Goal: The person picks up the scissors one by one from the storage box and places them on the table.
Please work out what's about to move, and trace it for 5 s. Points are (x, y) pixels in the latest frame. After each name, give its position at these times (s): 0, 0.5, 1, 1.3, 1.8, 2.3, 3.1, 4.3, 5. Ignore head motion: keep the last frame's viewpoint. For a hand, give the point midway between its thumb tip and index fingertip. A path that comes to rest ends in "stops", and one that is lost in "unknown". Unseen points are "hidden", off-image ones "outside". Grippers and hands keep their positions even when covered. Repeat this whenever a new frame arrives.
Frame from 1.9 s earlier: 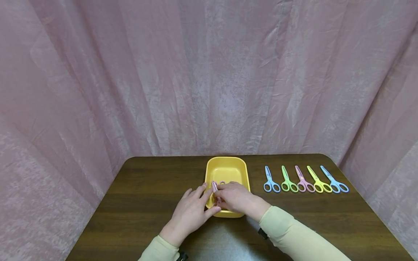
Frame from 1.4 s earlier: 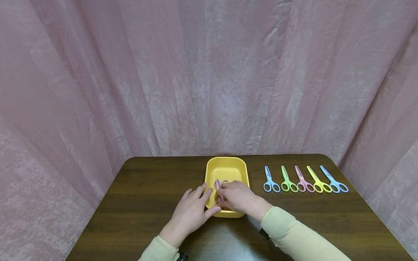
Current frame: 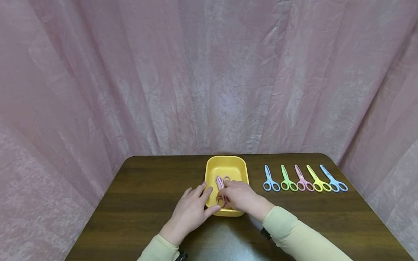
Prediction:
pink scissors: (223, 191) (223, 191) (225, 190) (225, 190) (225, 189) (225, 188) (229, 187) (248, 182) (264, 186)
right hand: (222, 202) (225, 201) (225, 200) (225, 201) (226, 200) (226, 198) (229, 197) (246, 194) (260, 197)

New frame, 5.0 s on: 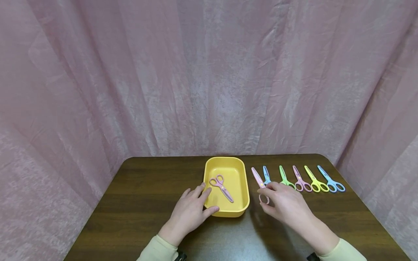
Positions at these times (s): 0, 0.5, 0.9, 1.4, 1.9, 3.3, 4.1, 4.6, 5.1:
pink scissors: (262, 186) (272, 187) (283, 191) (295, 197) (304, 203) (307, 212) (307, 213) (309, 213) (315, 212)
right hand: (259, 198) (270, 202) (280, 204) (291, 210) (299, 215) (302, 224) (300, 227) (301, 227) (307, 226)

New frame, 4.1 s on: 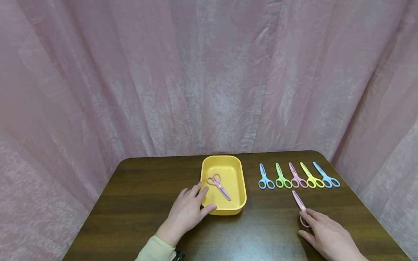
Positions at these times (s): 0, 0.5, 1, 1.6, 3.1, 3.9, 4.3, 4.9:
pink scissors: (303, 209) (305, 209) (311, 208) (323, 207) (343, 206) stops
right hand: (296, 223) (297, 223) (303, 222) (315, 222) (335, 219) (334, 215) (330, 209) (320, 206)

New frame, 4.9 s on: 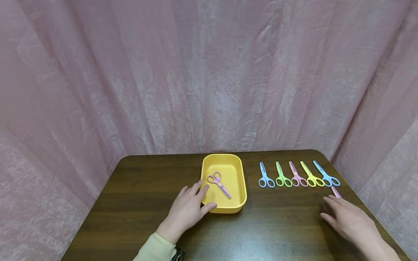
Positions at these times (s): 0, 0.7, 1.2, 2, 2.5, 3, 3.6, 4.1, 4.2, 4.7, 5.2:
right hand: (320, 205) (312, 206) (302, 204) (276, 198) (264, 195) (252, 192) (239, 189) (229, 188) (228, 189) (224, 188) (221, 187)

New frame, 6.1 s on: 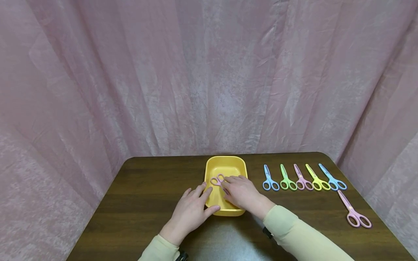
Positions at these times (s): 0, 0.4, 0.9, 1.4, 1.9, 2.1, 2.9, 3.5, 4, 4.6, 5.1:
pink scissors: (223, 187) (222, 186) (223, 186) (223, 186) (223, 186) (224, 187) (224, 187) (224, 185) (232, 179) (245, 179) (262, 185)
right hand: (221, 189) (222, 191) (223, 192) (223, 190) (223, 189) (225, 189) (226, 188) (228, 186) (235, 179) (249, 181) (267, 188)

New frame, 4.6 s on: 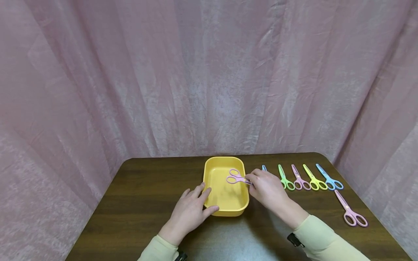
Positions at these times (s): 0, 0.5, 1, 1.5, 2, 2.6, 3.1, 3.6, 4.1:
pink scissors: (243, 179) (260, 185) (268, 188) (273, 196) (274, 206) (275, 211) (277, 212) (279, 214) (279, 217)
right hand: (247, 181) (265, 188) (272, 191) (279, 200) (280, 210) (281, 214) stops

